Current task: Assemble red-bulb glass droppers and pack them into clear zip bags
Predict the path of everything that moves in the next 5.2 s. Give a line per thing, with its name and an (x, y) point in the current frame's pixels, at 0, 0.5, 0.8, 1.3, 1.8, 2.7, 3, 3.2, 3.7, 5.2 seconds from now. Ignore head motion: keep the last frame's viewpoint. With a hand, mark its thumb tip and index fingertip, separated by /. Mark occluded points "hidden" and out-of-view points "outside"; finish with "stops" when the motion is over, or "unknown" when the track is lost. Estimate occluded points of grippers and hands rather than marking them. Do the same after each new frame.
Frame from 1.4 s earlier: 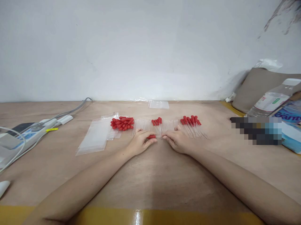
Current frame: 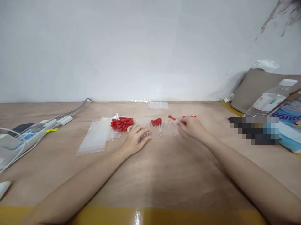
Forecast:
red rubber bulb: hidden hidden hidden hidden hidden (150, 132) (151, 134) (153, 138) (152, 141) (185, 119)
clear glass dropper tube: hidden hidden hidden hidden hidden (162, 134) (160, 136) (160, 139) (160, 141) (190, 126)
left hand: (150, 137)/(150, 132) (150, 137)/(146, 139) (151, 138)/(146, 140) (127, 120)/(125, 120) (124, 118)/(123, 121) (151, 133)/(153, 132) (152, 135)/(154, 135) (154, 139)/(156, 140) (155, 142)/(156, 143) (152, 138)/(149, 142)
right hand: (178, 123)/(179, 127) (188, 123)/(191, 123) (180, 123)/(183, 127) (176, 126)/(180, 130) (178, 123)/(180, 128) (166, 137)/(159, 134) (163, 139)/(159, 138) (165, 139)/(160, 139) (165, 140)/(161, 141) (185, 121)/(189, 125)

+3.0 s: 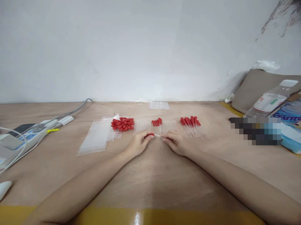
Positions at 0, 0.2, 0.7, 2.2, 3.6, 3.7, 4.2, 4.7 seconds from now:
red rubber bulb: (151, 134) (153, 138) (153, 141) (186, 119) hidden hidden hidden hidden
clear glass dropper tube: (160, 136) (161, 139) (161, 141) (191, 126) hidden hidden hidden hidden
red rubber bulb: hidden hidden hidden hidden (133, 116) (144, 122) (152, 132) (152, 134)
clear glass dropper tube: hidden hidden hidden hidden hidden (180, 112) (165, 131) (161, 135)
left hand: (153, 136)/(154, 135) (154, 139)/(157, 140) (156, 143)/(156, 143) (153, 139)/(149, 142) (132, 118)/(135, 115) (141, 124)/(145, 120) (150, 133)/(153, 132) (154, 135)/(155, 135)
right hand: (164, 139)/(160, 138) (165, 140)/(160, 139) (165, 140)/(162, 141) (186, 121)/(190, 125) (179, 119)/(179, 120) (182, 118)/(182, 116) (169, 133)/(166, 134) (166, 137)/(164, 138)

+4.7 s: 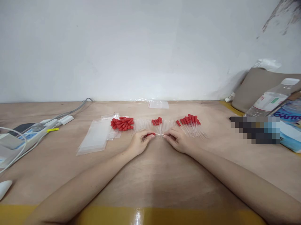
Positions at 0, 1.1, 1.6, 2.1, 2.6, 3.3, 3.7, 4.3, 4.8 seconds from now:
red rubber bulb: (152, 134) (152, 140) (182, 114) hidden hidden hidden hidden hidden hidden
clear glass dropper tube: (161, 134) (159, 140) (187, 123) hidden hidden hidden hidden hidden hidden
red rubber bulb: hidden hidden hidden hidden hidden (129, 124) (131, 122) (145, 132) (151, 132)
clear glass dropper tube: hidden hidden hidden hidden hidden (170, 122) (170, 123) (167, 127) (161, 133)
left hand: (153, 135)/(155, 134) (155, 141)/(157, 141) (150, 138)/(153, 130) (150, 137)/(152, 132) (129, 121)/(126, 120) (135, 125)/(132, 123) (132, 122)/(133, 125) (150, 132)/(149, 134) (153, 135)/(155, 132)
right hand: (166, 137)/(164, 138) (162, 139)/(164, 145) (184, 120)/(190, 126) (182, 123)/(188, 129) (179, 126)/(181, 131) (174, 127)/(176, 129) (174, 127)/(172, 124) (172, 129)/(170, 130) (165, 135)/(165, 137)

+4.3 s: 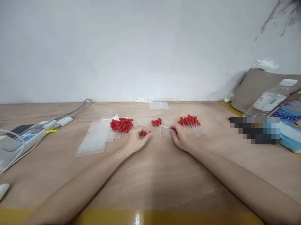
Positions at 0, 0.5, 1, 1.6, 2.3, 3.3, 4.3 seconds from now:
red rubber bulb: (145, 133) (151, 133) (154, 139) (152, 142) (183, 113) hidden hidden
clear glass dropper tube: (166, 128) (161, 134) (161, 139) (160, 141) (188, 121) hidden hidden
left hand: (150, 133)/(149, 135) (153, 136)/(155, 133) (154, 140)/(156, 141) (156, 144)/(156, 144) (151, 141)/(154, 134) (146, 132)/(146, 129) (126, 121)/(126, 122)
right hand: (172, 130)/(170, 131) (165, 136)/(164, 138) (165, 138)/(164, 142) (163, 141)/(166, 147) (186, 120)/(190, 126) (182, 122)/(188, 127) (175, 124)/(175, 126)

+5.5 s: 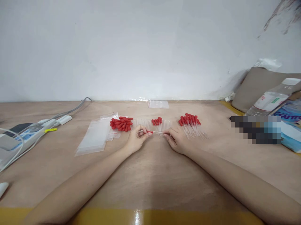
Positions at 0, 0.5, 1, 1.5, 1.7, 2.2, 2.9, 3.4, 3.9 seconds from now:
red rubber bulb: (150, 133) (151, 133) (152, 139) (150, 140) (151, 141) (160, 127) (176, 120) stops
clear glass dropper tube: (160, 133) (160, 134) (161, 137) (159, 140) (159, 141) (168, 132) hidden hidden hidden
left hand: (152, 134)/(144, 134) (154, 134)/(153, 136) (155, 140)/(155, 141) (155, 142)/(155, 143) (155, 143)/(156, 143) (148, 134)/(147, 123) (129, 123)/(128, 127) (130, 124)/(132, 124) (139, 122)/(142, 120)
right hand: (166, 135)/(164, 136) (164, 138)/(162, 138) (166, 136)/(163, 137) (164, 140)/(165, 145) (162, 141)/(165, 146) (170, 134)/(176, 139) (171, 127)/(176, 131) (171, 128)/(173, 129) (173, 129)/(171, 127)

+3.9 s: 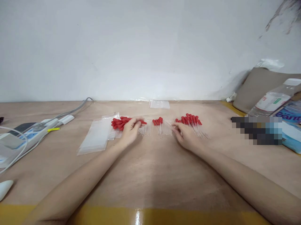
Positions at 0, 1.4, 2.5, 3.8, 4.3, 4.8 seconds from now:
red rubber bulb: (143, 122) (156, 142) (181, 117) hidden hidden hidden
clear glass dropper tube: (169, 124) (163, 141) (186, 124) hidden hidden hidden
red rubber bulb: hidden hidden hidden hidden (132, 116) (152, 132)
clear glass dropper tube: hidden hidden hidden hidden (170, 117) (166, 131)
left hand: (140, 121)/(143, 120) (158, 143)/(160, 143) (153, 139)/(155, 134) (126, 120)/(127, 120) (129, 119)/(130, 118) (153, 135)/(154, 130)
right hand: (175, 129)/(172, 127) (169, 140)/(165, 141) (183, 121)/(184, 124) (171, 123)/(173, 125) (172, 118)/(173, 118) (169, 134)/(167, 134)

